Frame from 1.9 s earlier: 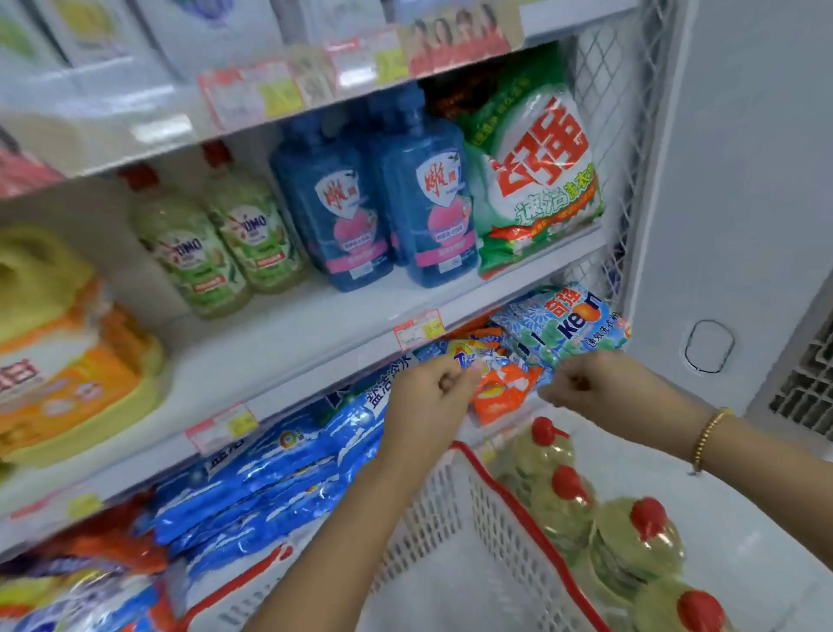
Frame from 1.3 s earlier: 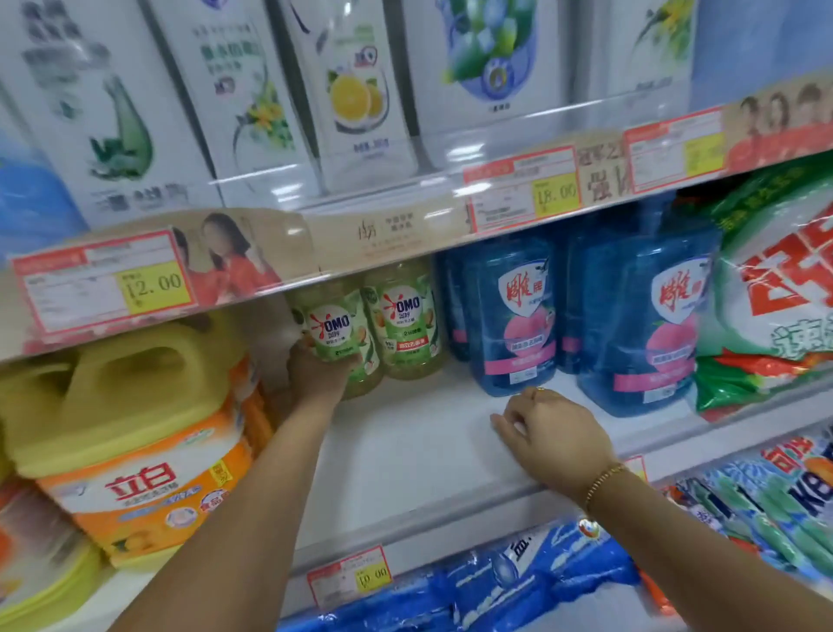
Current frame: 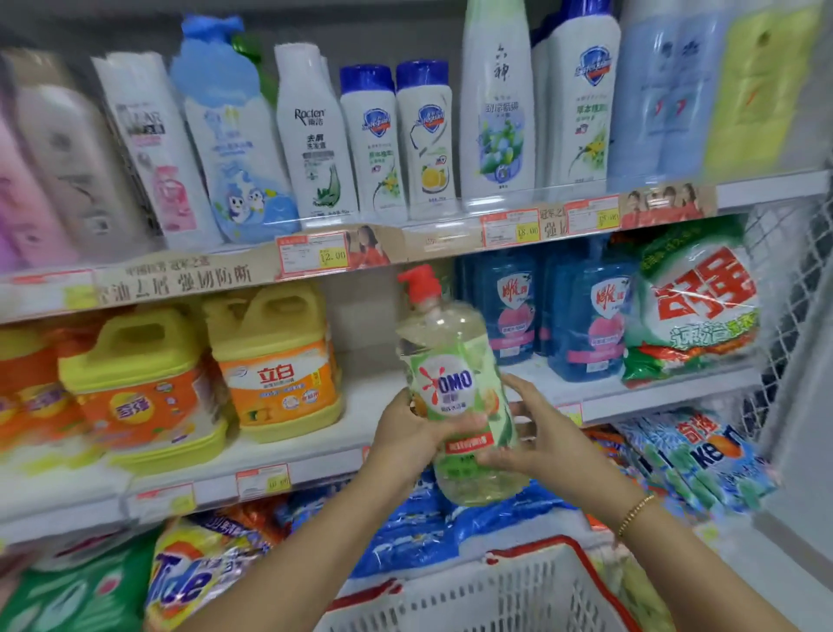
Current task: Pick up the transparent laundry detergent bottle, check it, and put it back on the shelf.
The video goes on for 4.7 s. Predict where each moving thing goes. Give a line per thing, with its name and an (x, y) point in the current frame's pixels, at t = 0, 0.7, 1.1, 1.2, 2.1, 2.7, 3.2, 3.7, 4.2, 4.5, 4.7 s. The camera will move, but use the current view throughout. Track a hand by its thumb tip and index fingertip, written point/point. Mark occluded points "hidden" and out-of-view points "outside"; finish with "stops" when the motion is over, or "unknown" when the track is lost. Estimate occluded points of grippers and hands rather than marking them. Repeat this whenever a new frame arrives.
clear OMO detergent bottle with red pump: (456, 391) (338, 432) (271, 441) (268, 436) (275, 423) (327, 466) (414, 451) (432, 361) (394, 326) (389, 319) (383, 320)
left hand: (491, 423)/(457, 393) (407, 514)/(345, 402) (332, 461)/(328, 405) (309, 451)/(320, 402) (278, 412)/(298, 364) (287, 410)/(325, 378) (371, 399)/(411, 413) (428, 348)/(424, 356) (420, 323)/(393, 323) (406, 323)/(384, 307) (396, 324)/(370, 307)
right hand: (473, 459)/(485, 372) (370, 511)/(409, 415) (359, 520)/(401, 438) (352, 521)/(405, 422) (358, 517)/(360, 422) (426, 460)/(365, 469) (460, 413)/(402, 468) (472, 375)/(453, 387) (465, 383)/(465, 365) (455, 368)/(459, 345) (432, 340)/(439, 311)

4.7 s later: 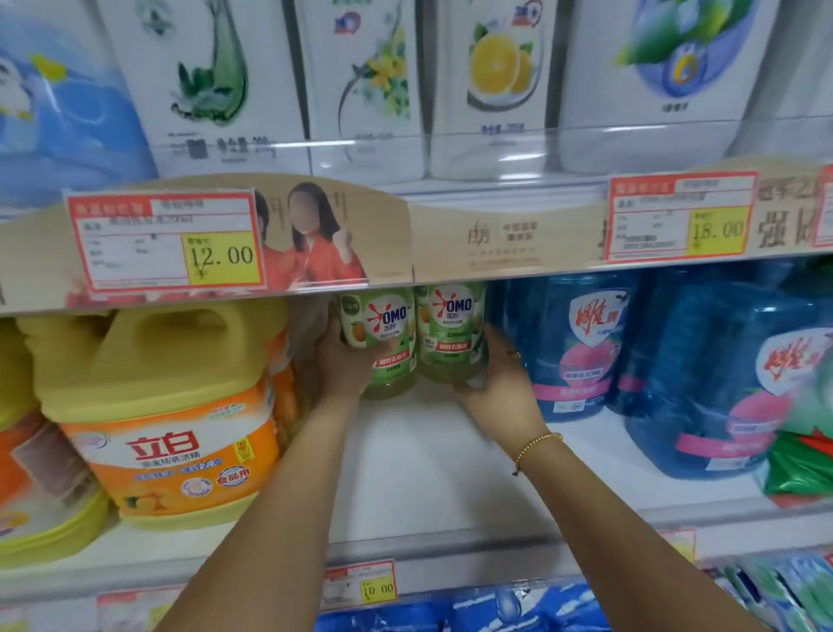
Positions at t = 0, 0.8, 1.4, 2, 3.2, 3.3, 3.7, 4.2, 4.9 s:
clear OMO detergent bottle with red pump: (380, 336) (378, 334) (355, 334) stops
clear OMO detergent bottle with red pump: (450, 328) (442, 335) (516, 462) hidden hidden hidden hidden hidden outside
left hand: (399, 342)/(364, 310) (377, 348)/(350, 332) (459, 448)/(476, 455) unknown
right hand: (450, 376)/(466, 330) (415, 347)/(466, 319) (529, 533)/(488, 464) unknown

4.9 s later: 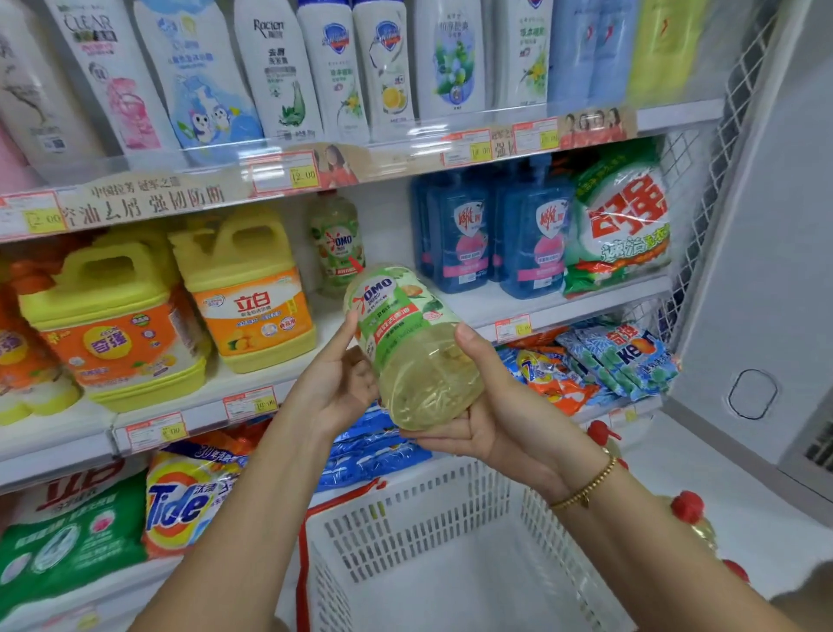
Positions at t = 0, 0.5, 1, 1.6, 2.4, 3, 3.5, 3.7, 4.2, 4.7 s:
clear OMO detergent bottle with red pump: (410, 345) (430, 286) (399, 259) (396, 260) (385, 247) stops
clear OMO detergent bottle with red pump: (690, 524) (690, 524) (690, 524) (690, 524) (690, 524) (690, 524) (675, 529) (680, 525) (701, 385) (505, 263)
left hand: (367, 303)/(389, 331) (426, 253)/(425, 268) (422, 244)/(390, 240) (362, 264)/(326, 256) (361, 273)/(350, 270) (585, 440)/(583, 425) (629, 484)/(620, 448) (628, 484)/(621, 449) (711, 455)/(643, 390) (511, 329)/(483, 282)
right hand: (454, 333)/(412, 364) (466, 278)/(449, 303) (444, 296)/(444, 279) (403, 275)/(421, 252) (409, 260)/(407, 266) (668, 461)/(665, 448) (692, 523)/(672, 500) (694, 521)/(684, 499) (696, 377)/(692, 349) (540, 236)/(511, 208)

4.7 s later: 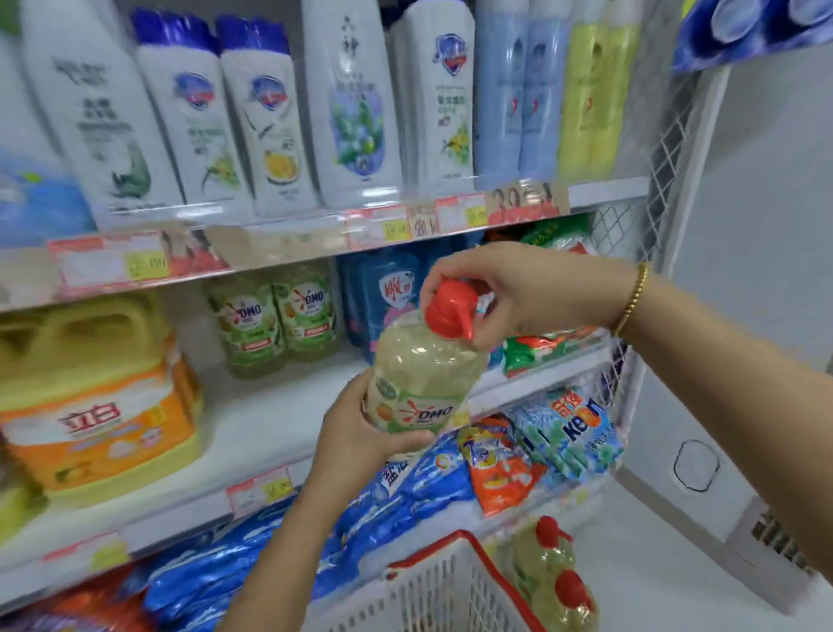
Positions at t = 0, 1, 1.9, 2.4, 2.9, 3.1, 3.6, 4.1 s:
clear OMO detergent bottle with red pump: (423, 371) (317, 331) (312, 323) stops
clear OMO detergent bottle with red pump: outside outside outside outside outside outside (617, 532) (368, 369)
left hand: (435, 447)/(401, 384) (334, 345)/(305, 324) (332, 335)/(296, 322) (521, 494)/(510, 525) outside outside (637, 613)/(588, 515) (374, 432)/(337, 357)
right hand: (460, 348)/(423, 312) (339, 366)/(342, 364) (381, 379)/(386, 388) (622, 573)/(647, 581) outside outside (648, 517)/(632, 483) (390, 373)/(365, 327)

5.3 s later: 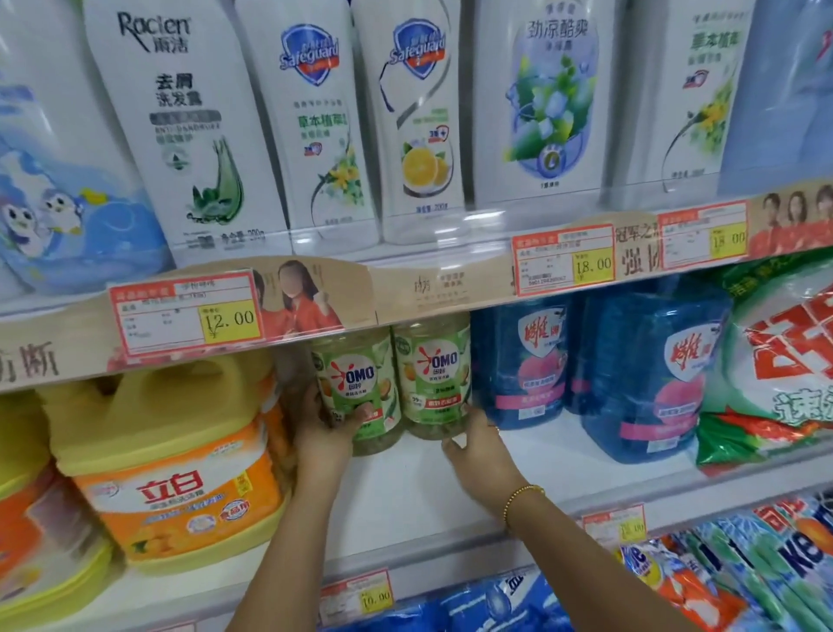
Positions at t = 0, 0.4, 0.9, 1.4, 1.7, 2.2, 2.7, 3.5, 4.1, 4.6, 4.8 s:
clear OMO detergent bottle with red pump: (358, 388) (350, 372) (356, 394) stops
clear OMO detergent bottle with red pump: outside outside outside outside outside outside outside outside (458, 445) (442, 402) (444, 397)
left hand: (375, 409)/(331, 384) (378, 414)/(363, 406) outside outside outside outside outside outside (461, 527)/(429, 424) (459, 468)/(434, 412) (460, 465)/(435, 404)
right hand: (445, 439)/(459, 413) (481, 451)/(478, 458) outside outside outside outside outside outside (514, 408)/(522, 380) (454, 482)/(457, 408) (455, 476)/(457, 413)

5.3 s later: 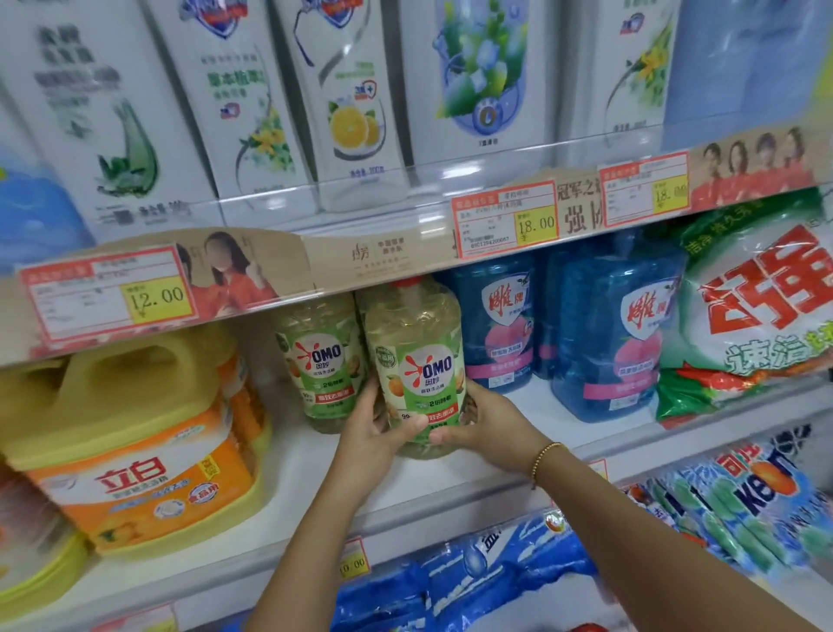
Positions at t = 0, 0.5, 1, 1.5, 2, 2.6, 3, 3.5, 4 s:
clear OMO detergent bottle with red pump: outside outside outside outside outside (432, 431) (330, 400) (334, 388) (336, 384)
left hand: (424, 425)/(399, 371) (649, 603)/(625, 626) outside outside outside/(787, 626) (466, 521)/(398, 395) (351, 442)/(303, 379) (331, 406)/(300, 365) (339, 408)/(317, 384)
right hand: (426, 440)/(429, 388) (655, 545)/(724, 570) outside/(706, 609) outside outside (535, 471)/(528, 410) (443, 430)/(458, 390) (425, 440)/(448, 380) (437, 441)/(457, 392)

